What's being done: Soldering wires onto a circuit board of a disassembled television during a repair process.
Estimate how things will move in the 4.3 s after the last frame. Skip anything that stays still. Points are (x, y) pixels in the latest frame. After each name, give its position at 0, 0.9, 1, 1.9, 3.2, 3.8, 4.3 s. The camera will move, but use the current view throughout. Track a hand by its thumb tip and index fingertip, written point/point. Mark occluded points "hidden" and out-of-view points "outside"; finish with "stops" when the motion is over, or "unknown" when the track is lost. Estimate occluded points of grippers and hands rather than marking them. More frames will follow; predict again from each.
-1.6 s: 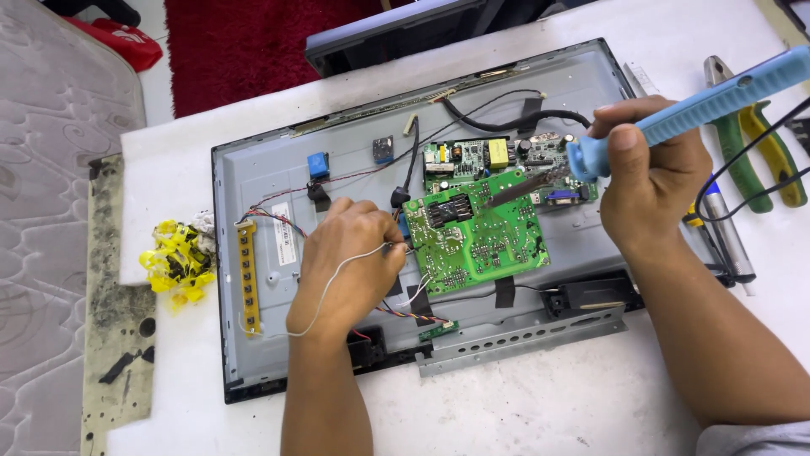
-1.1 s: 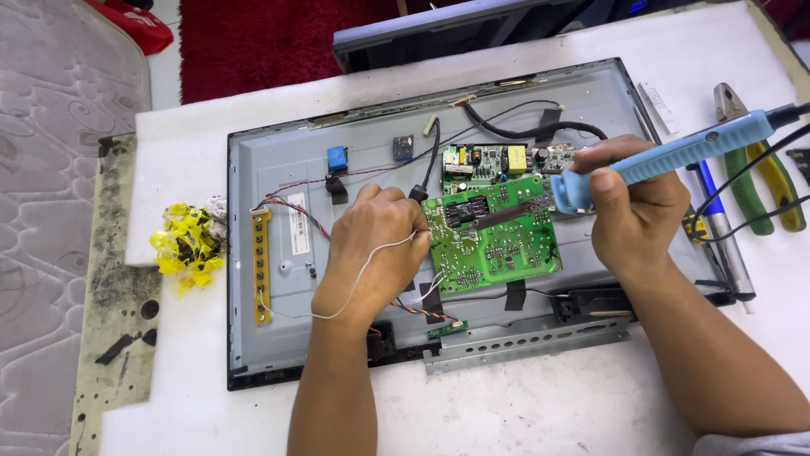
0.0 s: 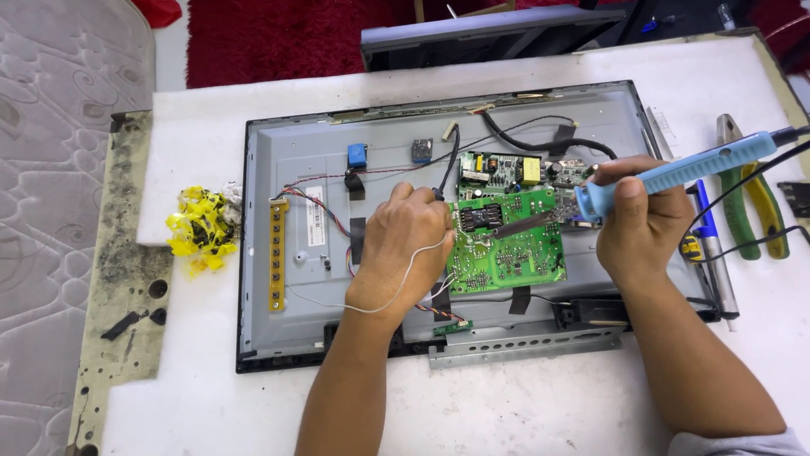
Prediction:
blue soldering iron: (626, 193) (623, 207) (618, 204) (617, 181) (610, 180) (631, 176) (636, 179)
silver solder wire: (405, 277) (405, 283) (403, 281) (379, 266) (380, 272) (382, 274) (391, 277)
left hand: (446, 233)/(440, 234) (439, 234)/(444, 240) (444, 237)/(446, 239) (459, 231)/(459, 230) (453, 241)/(450, 239) (454, 242)/(451, 238) (465, 245)/(464, 243)
right hand: (631, 182)/(606, 172) (627, 192)/(604, 190) (622, 187)/(596, 186) (622, 164)/(593, 169) (609, 164)/(584, 174) (637, 156)/(606, 165) (646, 155)/(612, 163)

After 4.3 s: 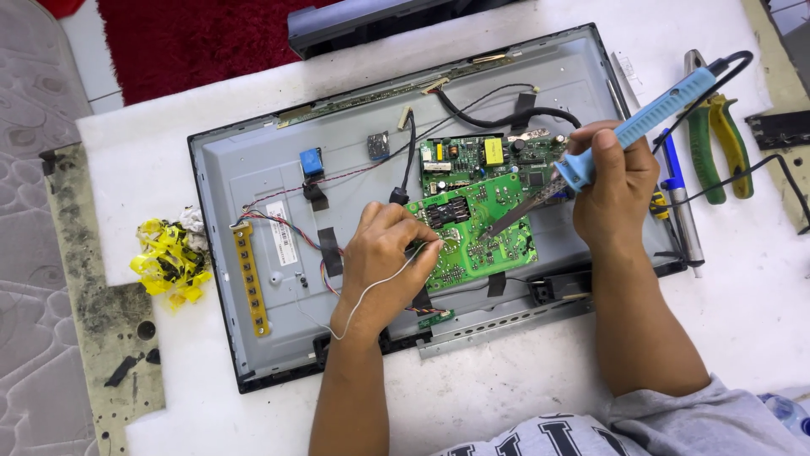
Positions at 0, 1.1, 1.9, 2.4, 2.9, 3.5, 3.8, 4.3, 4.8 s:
blue soldering iron: (597, 156) (600, 157) (615, 148) (618, 161) (635, 176) (645, 188) (651, 187) (603, 206) (576, 176)
silver solder wire: (366, 290) (369, 289) (368, 289) (365, 282) (366, 281) (363, 305) (358, 302) (345, 293) (337, 296)
green circuit board: (475, 232) (475, 232) (475, 232) (475, 232) (475, 232) (475, 232) (469, 239) (469, 237) (453, 214)
left hand: (434, 245)/(432, 243) (435, 244)/(433, 243) (434, 245)/(432, 244) (435, 246)/(431, 246) (434, 245)/(431, 245) (429, 248)/(429, 252) (417, 238)/(412, 242) (403, 238)/(401, 237) (395, 232)/(391, 232)
right hand: (605, 132)/(572, 139) (604, 129)/(575, 135) (623, 122)/(590, 129) (622, 132)/(593, 139) (651, 152)/(618, 154) (668, 166)/(630, 162) (684, 169)/(645, 161) (640, 198)/(606, 184) (605, 168)/(579, 152)

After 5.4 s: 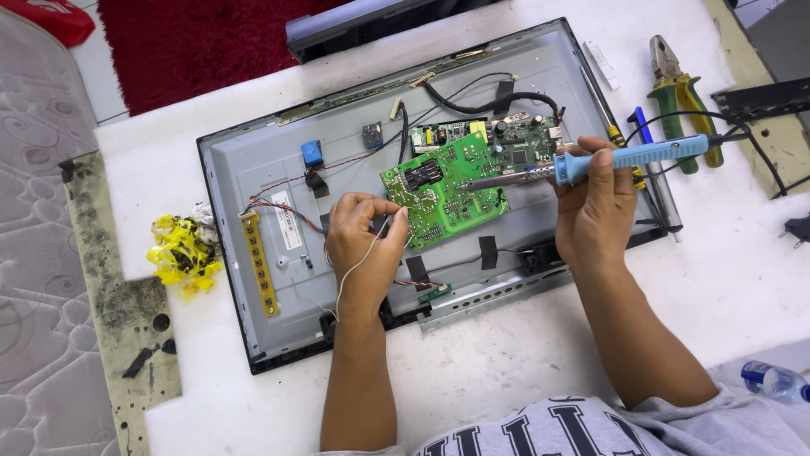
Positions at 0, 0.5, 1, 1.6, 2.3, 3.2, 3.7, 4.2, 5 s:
blue soldering iron: (586, 166) (546, 188) (552, 185) (544, 193) (534, 209) (531, 209) (531, 218) (526, 218) (525, 221)
silver solder wire: (347, 272) (323, 273) (331, 273) (344, 276) (339, 272) (342, 274) (341, 274) (323, 273) (333, 269)
left hand: (401, 213)/(396, 216) (383, 233)/(379, 231) (395, 239)/(391, 236) (403, 243)/(403, 240) (407, 242)/(406, 248) (405, 244)/(406, 250) (404, 244)/(406, 247) (391, 241)/(396, 233) (399, 233)/(398, 229)
right hand: (610, 155)/(587, 142) (557, 175)/(536, 167) (566, 175)/(544, 164) (555, 186)/(536, 171) (535, 205)/(521, 187) (531, 207)/(520, 189) (521, 212)/(519, 204) (514, 210)/(515, 203) (512, 211)/(513, 207)

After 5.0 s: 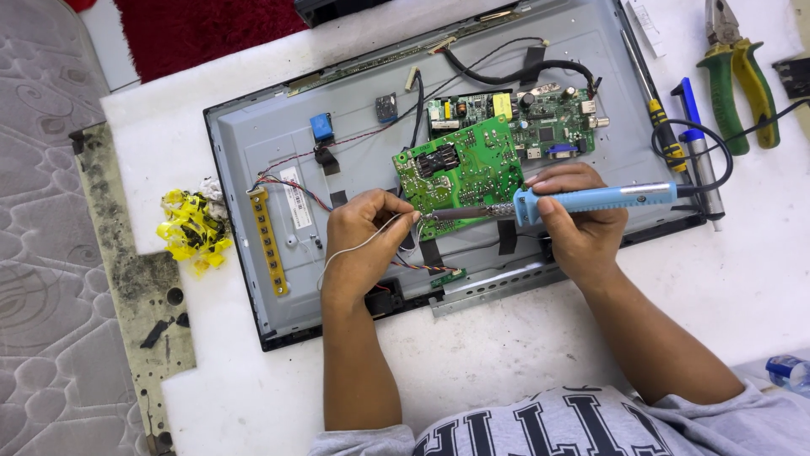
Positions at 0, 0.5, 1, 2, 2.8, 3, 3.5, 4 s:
blue soldering iron: (551, 205) (543, 223) (541, 226) (558, 190) (542, 150) (554, 157) (555, 198) (550, 206)
left hand: (413, 215)/(412, 210) (402, 221)/(408, 214) (403, 219)/(410, 212) (394, 217)/(399, 210) (392, 207)/(392, 196) (394, 207)/(391, 200) (409, 226)/(405, 223) (411, 226)/(408, 227)
right hand: (537, 195)/(538, 190) (526, 214)/(533, 209) (526, 220)/(532, 212) (563, 174)/(552, 179) (556, 137)/(539, 128) (568, 144)/(549, 139) (557, 192)/(545, 182) (551, 202)/(543, 189)

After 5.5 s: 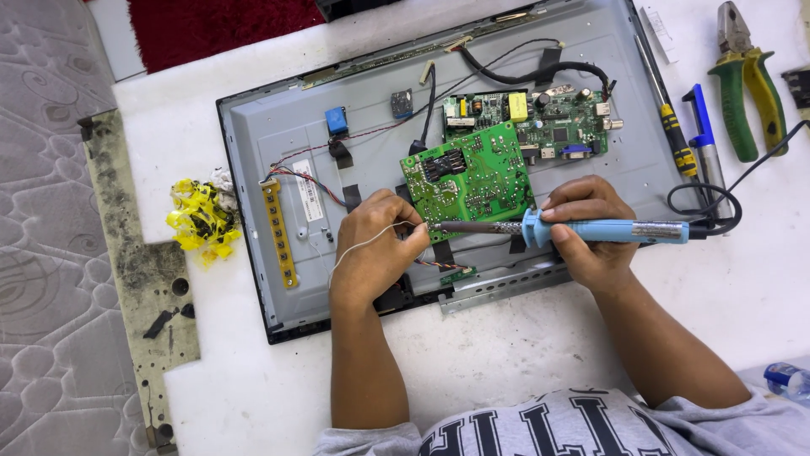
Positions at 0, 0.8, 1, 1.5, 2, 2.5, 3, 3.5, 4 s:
blue soldering iron: (559, 229) (563, 195) (563, 197) (549, 212) (553, 214) (559, 213) (556, 213) (562, 210) (567, 210)
left hand: (421, 227)/(417, 230) (410, 219)/(407, 221) (411, 220)/(408, 220) (408, 215)/(405, 215) (407, 217)/(404, 218) (413, 221)/(407, 221) (410, 203)/(408, 205) (416, 219)/(411, 218) (420, 209)/(418, 209)
right hand: (550, 224)/(547, 219) (558, 187)/(546, 183) (558, 187)/(547, 183) (538, 205)/(538, 197) (544, 207)/(542, 200) (552, 206)/(548, 199) (550, 206)/(545, 200) (559, 202)/(553, 196) (566, 199)/(559, 198)

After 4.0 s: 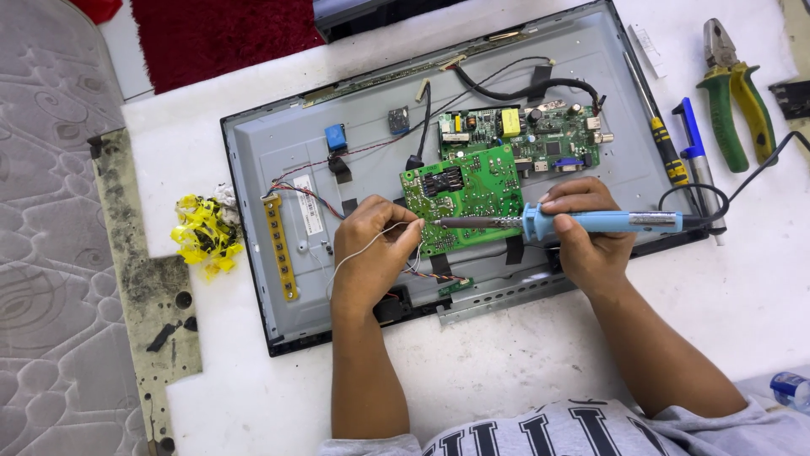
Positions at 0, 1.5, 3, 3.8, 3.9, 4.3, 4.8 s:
blue soldering iron: (559, 223) (597, 191) (604, 146) (598, 146) (609, 139) (610, 142) (607, 148)
silver solder wire: (351, 256) (360, 253) (357, 252) (362, 273) (361, 276) stops
left hand: (417, 223)/(415, 223) (425, 214)/(420, 215) (400, 206)/(394, 211) (410, 223)/(405, 227) (411, 223)/(406, 227) (416, 229)/(414, 235) (416, 226)/(413, 230)
right hand: (558, 212)/(551, 211) (603, 170)/(583, 180) (616, 123)/(591, 136) (612, 123)/(586, 130) (628, 120)/(599, 124) (630, 122)/(602, 127) (623, 131)/(601, 134)

